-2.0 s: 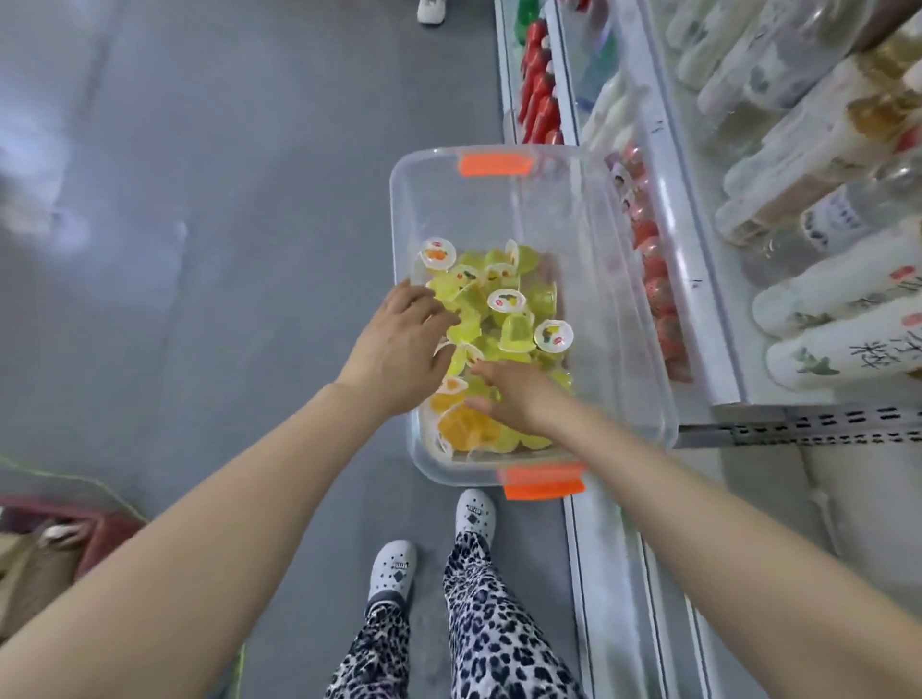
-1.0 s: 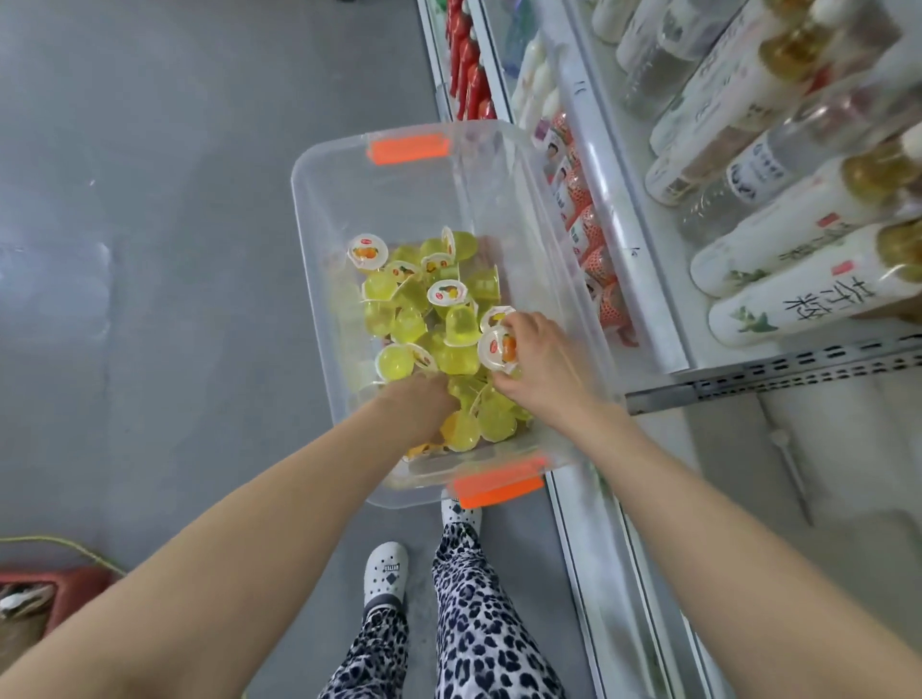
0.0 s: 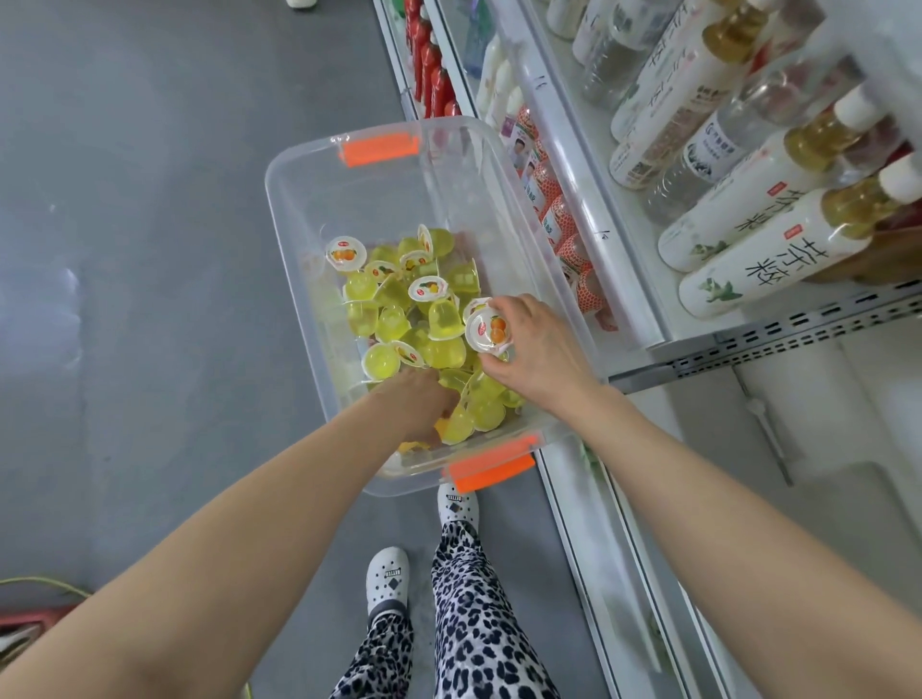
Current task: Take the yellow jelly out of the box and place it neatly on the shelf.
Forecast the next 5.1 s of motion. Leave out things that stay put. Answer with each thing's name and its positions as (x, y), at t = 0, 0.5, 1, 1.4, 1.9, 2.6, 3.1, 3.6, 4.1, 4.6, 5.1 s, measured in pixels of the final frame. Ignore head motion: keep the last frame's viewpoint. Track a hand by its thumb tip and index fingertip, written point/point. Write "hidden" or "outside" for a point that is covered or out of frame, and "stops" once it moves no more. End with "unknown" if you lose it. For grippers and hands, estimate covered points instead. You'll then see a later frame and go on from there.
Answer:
orange-yellow jelly cup: (488, 330) (492, 326) (518, 320) (657, 374) outside hidden hidden hidden hidden hidden hidden
orange-yellow jelly cup: hidden (428, 432) (446, 390) (499, 391) outside hidden hidden hidden outside hidden hidden
left hand: (437, 442)/(448, 408) (420, 417)/(455, 406) (433, 413)/(453, 365) (495, 429)/(509, 352) outside unknown
right hand: (483, 353)/(492, 307) (486, 349)/(496, 303) (509, 345)/(527, 294) (627, 406)/(672, 331) unknown

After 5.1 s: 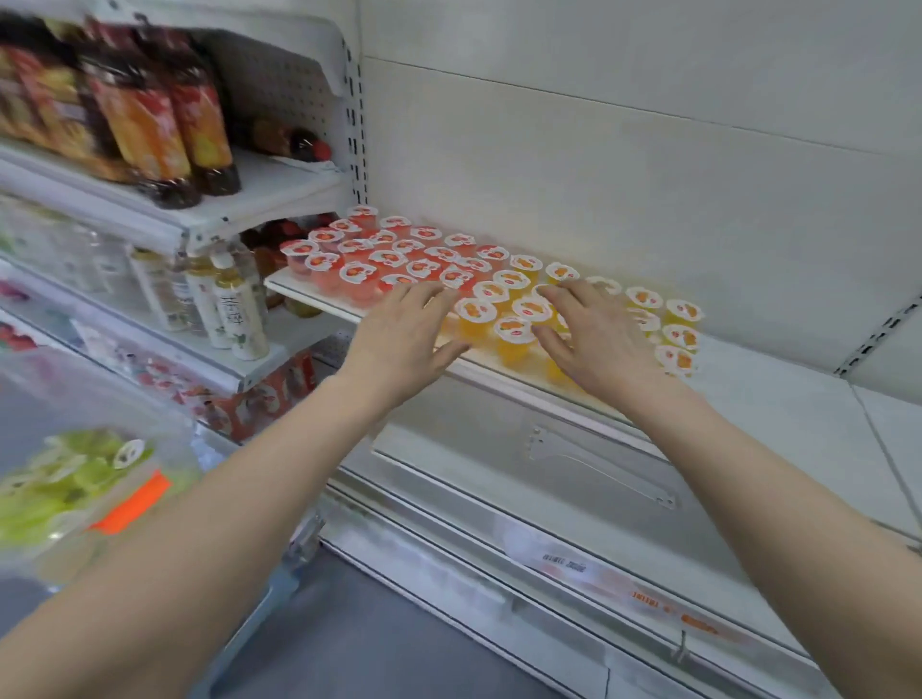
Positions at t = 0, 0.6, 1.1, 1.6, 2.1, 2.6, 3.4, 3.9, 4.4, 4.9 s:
orange-yellow jelly cup: (66, 557) (66, 557) (66, 557) (67, 523) (86, 446) (79, 438) (184, 387) (446, 359) (788, 364) (746, 347)
orange-yellow jelly cup: outside outside outside outside hidden hidden (55, 435) (313, 387) (626, 333) (688, 303)
left hand: (467, 341)/(454, 289) (64, 411)/(59, 376) outside outside outside outside (69, 449)/(63, 415) (331, 409)/(331, 360) (639, 356)/(635, 310) (699, 317)/(685, 281)
right hand: (539, 326)/(547, 294) (191, 387)/(195, 352) (65, 505)/(26, 504) (62, 527)/(52, 513) (92, 447)/(73, 430) (77, 443)/(66, 424) (160, 412)/(180, 379) (415, 379)/(444, 349) (752, 373)/(782, 357) (731, 356)/(745, 341)

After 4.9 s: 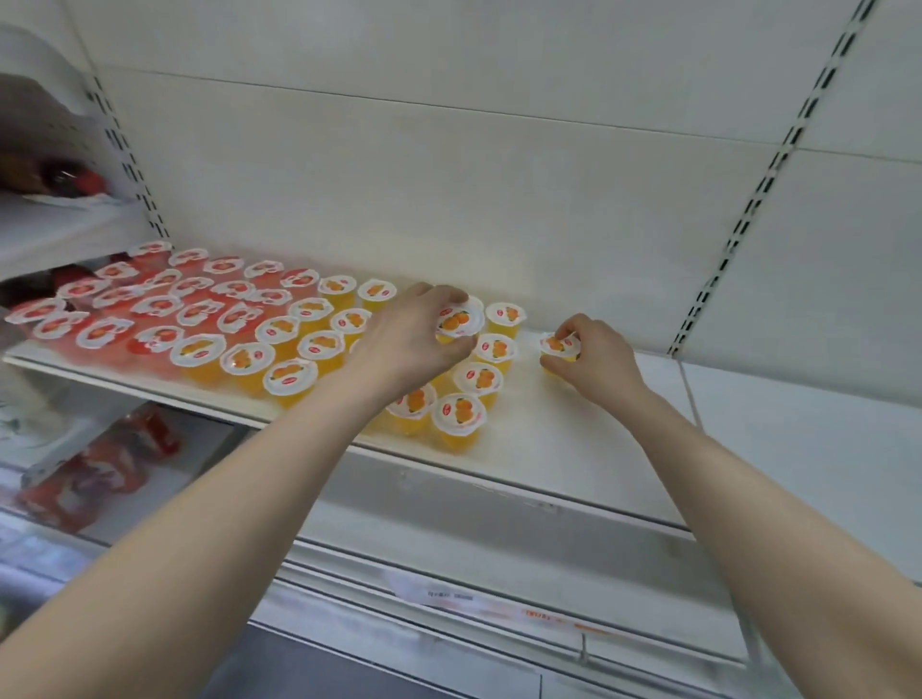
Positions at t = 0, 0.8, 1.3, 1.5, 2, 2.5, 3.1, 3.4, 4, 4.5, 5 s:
orange-yellow jelly cup: (560, 347) (551, 325) stops
orange-yellow jelly cup: (460, 320) (548, 337) (555, 354) (548, 355) hidden hidden hidden hidden hidden hidden hidden
left hand: (474, 335)/(462, 293) (556, 350)/(546, 314) (559, 370)/(552, 341) (550, 359)/(542, 330) (296, 370)/(296, 328) outside outside outside outside outside outside
right hand: (544, 360)/(559, 341) (587, 337)/(579, 306) (604, 338)/(595, 310) (590, 334)/(584, 304) (390, 356)/(393, 314) outside outside outside outside outside outside

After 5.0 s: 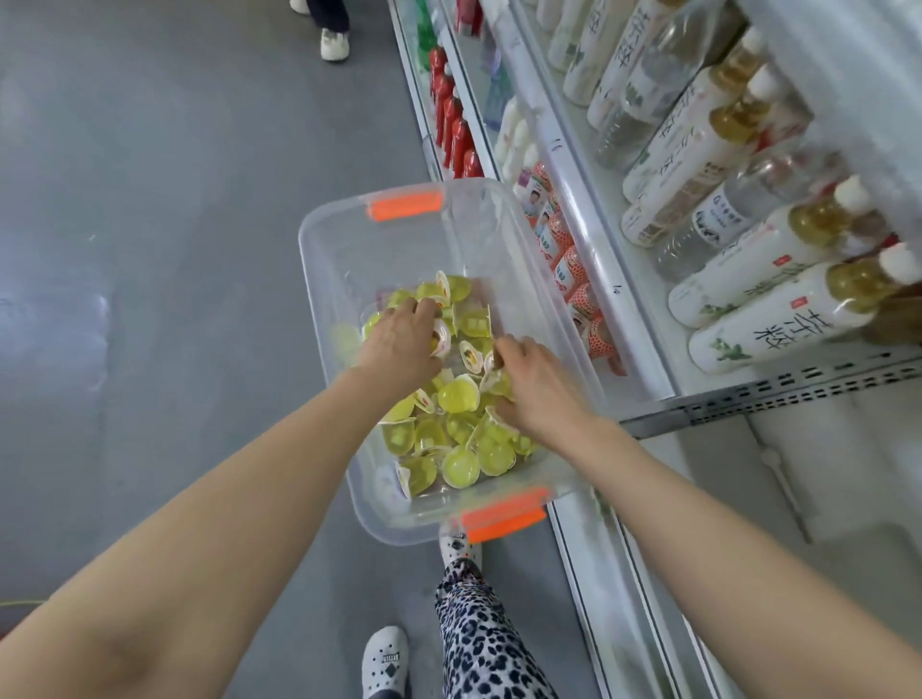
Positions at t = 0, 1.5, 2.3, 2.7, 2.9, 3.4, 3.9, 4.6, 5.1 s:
yellow pineapple jelly cup: (438, 339) outside hidden hidden hidden outside outside stops

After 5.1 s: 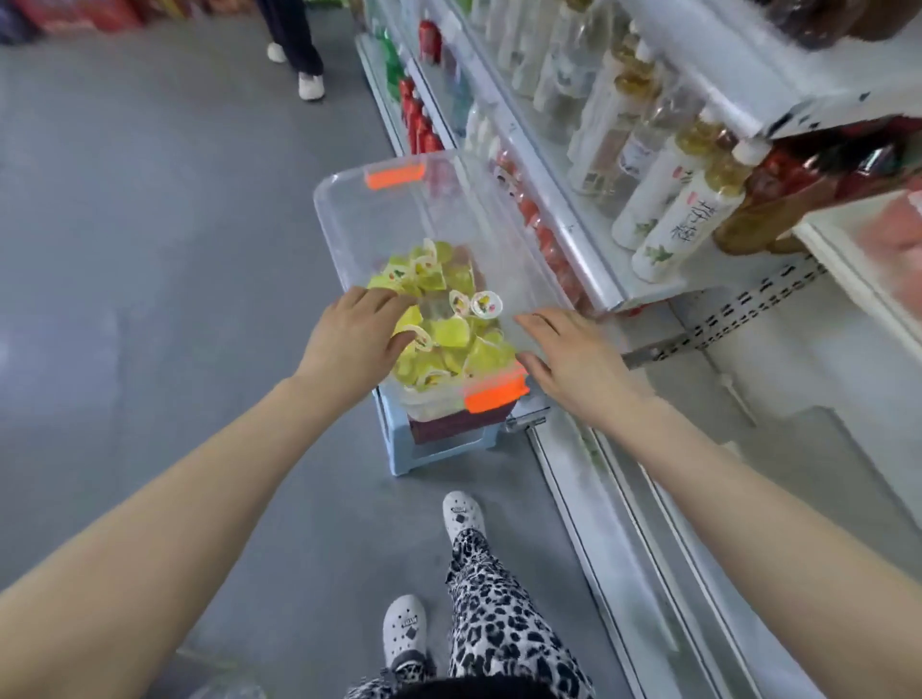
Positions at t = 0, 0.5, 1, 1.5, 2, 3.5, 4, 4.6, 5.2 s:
yellow pineapple jelly cup: (451, 333) (451, 333) (483, 261) (485, 271) (560, 282) outside outside outside outside
yellow pineapple jelly cup: hidden hidden hidden (456, 328) (459, 322) outside outside outside outside
left hand: (410, 334)/(409, 301) (401, 299)/(398, 280) (448, 321)/(440, 299) (448, 331)/(441, 311) (464, 347)/(451, 298) unknown
right hand: (525, 358)/(524, 321) (487, 342)/(467, 339) (491, 265)/(485, 232) (484, 272)/(479, 242) (545, 302)/(562, 264) unknown

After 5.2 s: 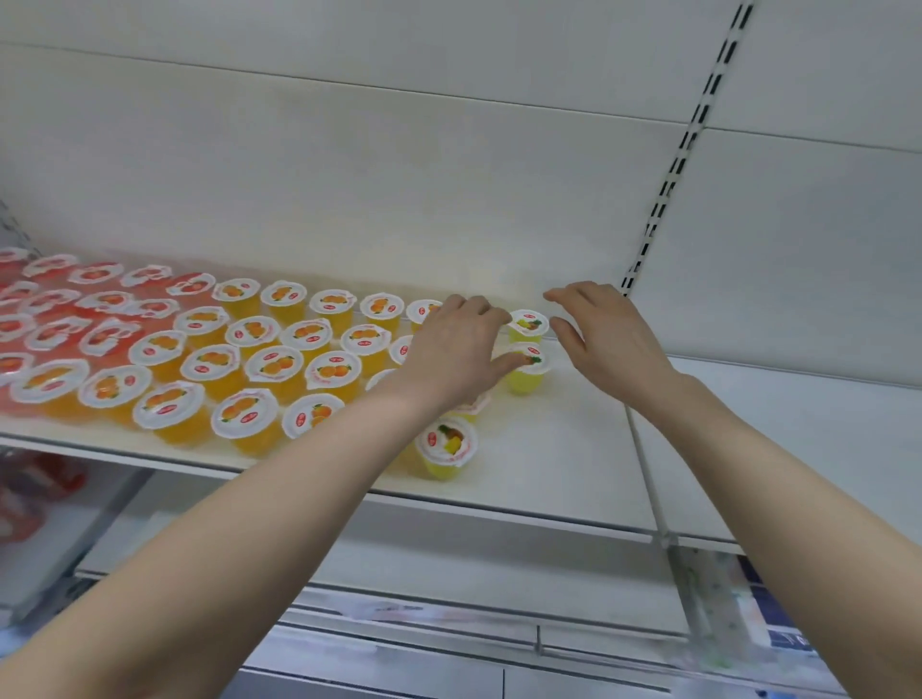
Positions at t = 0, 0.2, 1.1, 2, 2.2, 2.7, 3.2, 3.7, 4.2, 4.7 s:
left hand: (525, 354)/(506, 314) (434, 341)/(423, 301) outside outside outside outside outside outside outside outside
right hand: (559, 320)/(553, 296) (499, 325)/(495, 296) outside outside outside outside outside outside outside outside

